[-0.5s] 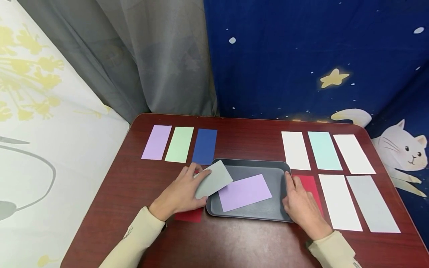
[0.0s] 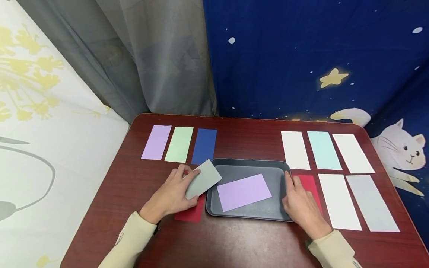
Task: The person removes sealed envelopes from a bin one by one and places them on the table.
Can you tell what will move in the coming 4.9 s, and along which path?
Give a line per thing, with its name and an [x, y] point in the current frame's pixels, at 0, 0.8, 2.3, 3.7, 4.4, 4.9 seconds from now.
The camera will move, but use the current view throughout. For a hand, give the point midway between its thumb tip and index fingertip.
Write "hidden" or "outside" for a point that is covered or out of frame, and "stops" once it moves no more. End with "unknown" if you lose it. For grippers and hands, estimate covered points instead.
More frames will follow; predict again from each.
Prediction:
gray-green envelope: [201, 181] [185, 184] [165, 191] stops
left hand: [194, 185] [178, 186] [162, 189] [220, 177] [242, 193] [241, 195]

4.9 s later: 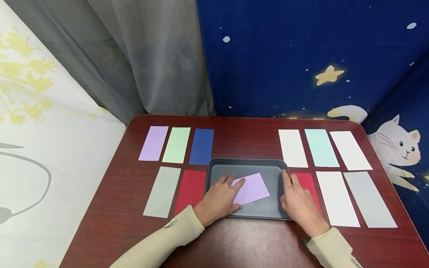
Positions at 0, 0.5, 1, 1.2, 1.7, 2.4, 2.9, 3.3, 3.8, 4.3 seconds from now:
lavender envelope: [243, 191] [243, 189] [241, 186] [240, 184] [232, 179] [216, 178] [201, 174] [184, 172] [161, 174] hidden
left hand: [239, 194] [239, 191] [236, 188] [234, 187] [225, 183] [208, 181] [192, 179] [175, 179] [151, 180] unknown

